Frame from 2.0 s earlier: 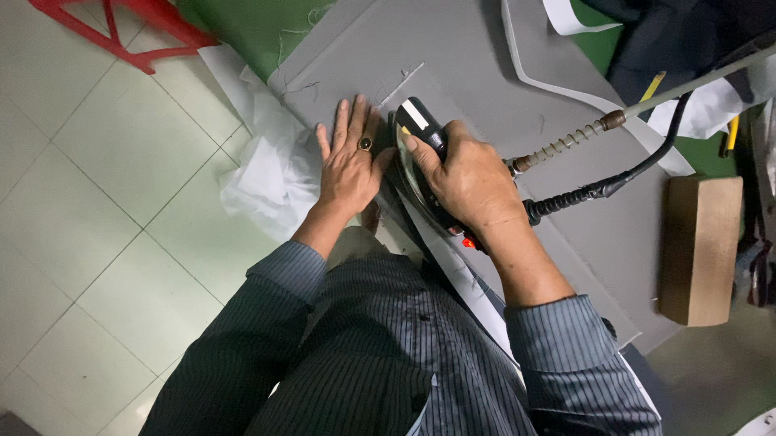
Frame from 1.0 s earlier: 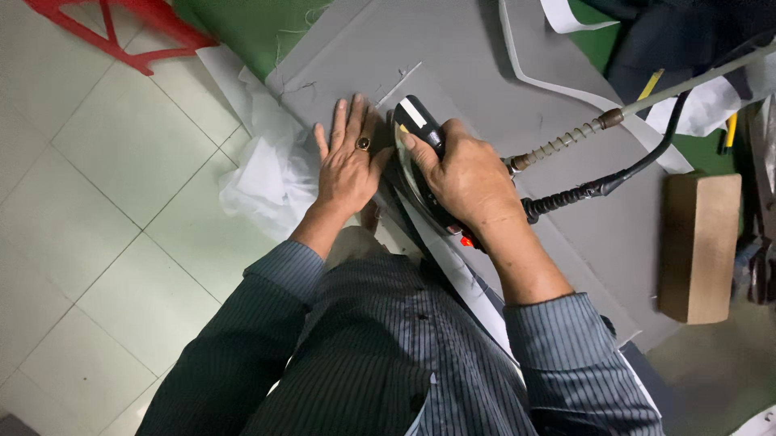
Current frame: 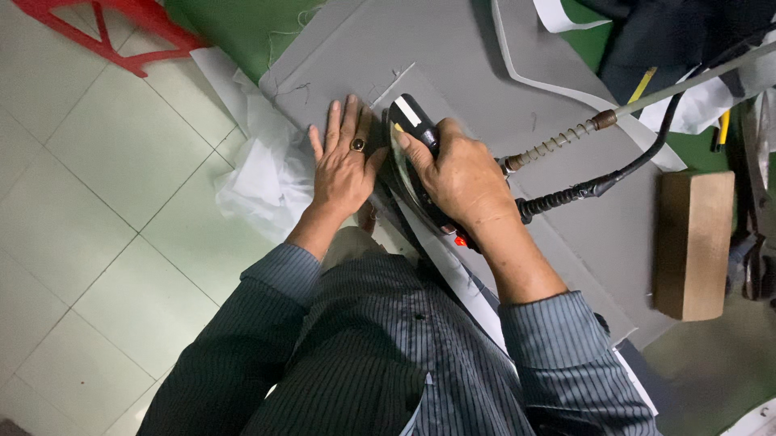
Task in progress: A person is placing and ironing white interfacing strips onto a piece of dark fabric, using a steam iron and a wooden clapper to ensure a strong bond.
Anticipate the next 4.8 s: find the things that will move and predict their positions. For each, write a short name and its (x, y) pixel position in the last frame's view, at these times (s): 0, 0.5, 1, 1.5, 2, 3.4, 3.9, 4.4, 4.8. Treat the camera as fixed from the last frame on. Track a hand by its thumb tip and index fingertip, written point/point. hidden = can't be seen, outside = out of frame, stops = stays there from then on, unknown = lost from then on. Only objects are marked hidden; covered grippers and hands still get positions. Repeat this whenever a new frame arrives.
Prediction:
black steam iron: (429, 174) (429, 174) (433, 161) (406, 126) (439, 180) (478, 255) (444, 176) (426, 190) (500, 270)
grey pressing cloth: (536, 236) (536, 236) (536, 236) (536, 236) (536, 236) (506, 245) (497, 210) (488, 246) (488, 246)
left hand: (387, 157)/(370, 118) (387, 156)/(369, 118) (382, 158)/(366, 120) (336, 117)/(334, 84) (419, 86)/(424, 53) (387, 226)/(388, 226) (389, 96)/(393, 64) (406, 275)/(406, 262) (453, 331)/(453, 319)
right hand: (402, 142)/(435, 156) (403, 139)/(435, 154) (412, 114)/(442, 137) (393, 72)/(419, 105) (409, 177)/(442, 173) (448, 264)/(471, 249) (419, 203)/(437, 183) (410, 205)/(424, 176) (488, 263)/(501, 242)

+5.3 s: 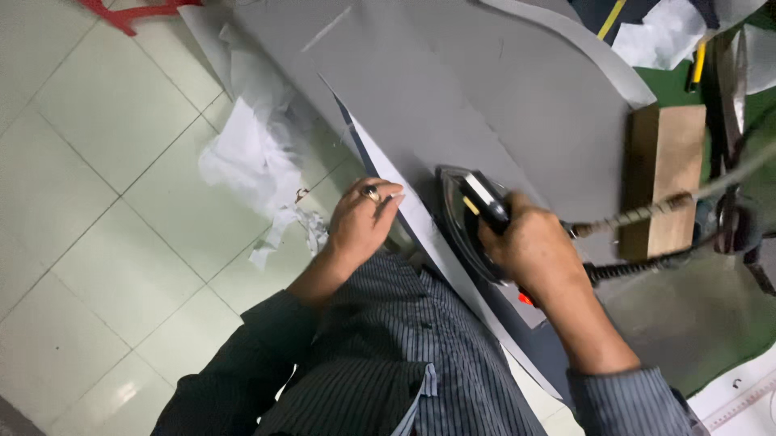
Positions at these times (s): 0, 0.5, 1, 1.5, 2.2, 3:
black steam iron: (487, 230) (427, 127) (438, 108) (461, 166) outside outside
left hand: (399, 202)/(400, 194) (335, 66)/(327, 52) (369, 76)/(367, 66) (374, 61)/(373, 52) (485, 219)/(487, 206) (451, 215)/(452, 206)
right hand: (483, 240)/(505, 225) (421, 129)/(444, 113) (426, 107)/(445, 93) (437, 177)/(459, 171) outside (635, 178)/(707, 143)

